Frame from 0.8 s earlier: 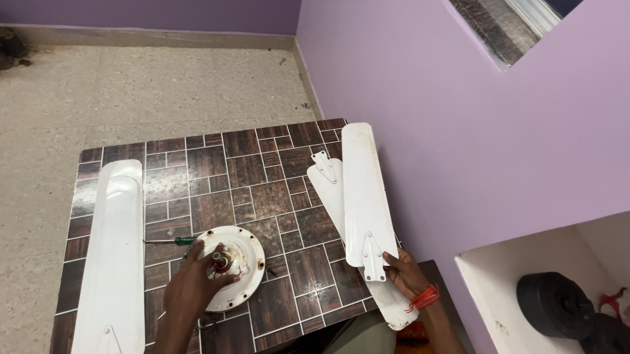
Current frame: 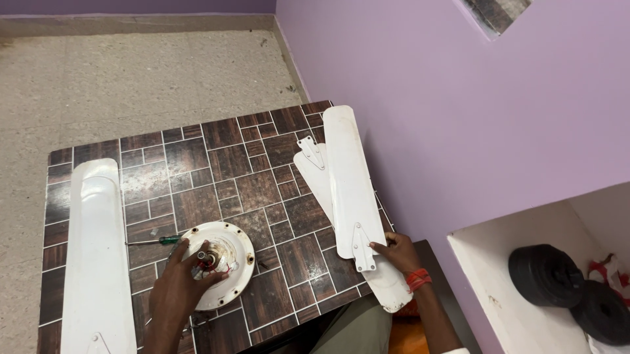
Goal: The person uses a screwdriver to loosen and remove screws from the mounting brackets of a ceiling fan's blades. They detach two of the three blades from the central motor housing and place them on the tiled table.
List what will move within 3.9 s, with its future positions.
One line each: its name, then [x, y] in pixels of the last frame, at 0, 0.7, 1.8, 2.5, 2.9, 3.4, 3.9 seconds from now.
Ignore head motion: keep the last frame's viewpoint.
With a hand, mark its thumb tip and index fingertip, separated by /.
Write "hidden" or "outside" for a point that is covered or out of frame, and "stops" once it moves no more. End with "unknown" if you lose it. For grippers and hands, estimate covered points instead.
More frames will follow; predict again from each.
small red-capped tester screwdriver: hidden hidden [154, 302] [213, 264] [270, 214] [272, 225] [272, 224]
left hand: [226, 278]/[205, 251] [225, 280]/[202, 260] [160, 298]/[169, 287] [203, 263]/[198, 245] [167, 300]/[145, 282] [160, 297]/[118, 285] [155, 300]/[110, 289]
right hand: [372, 246]/[375, 245] [375, 245]/[387, 238] [281, 265]/[281, 262] [229, 274]/[231, 280] [274, 222]/[273, 226] [266, 230]/[271, 232] [267, 230]/[271, 234]

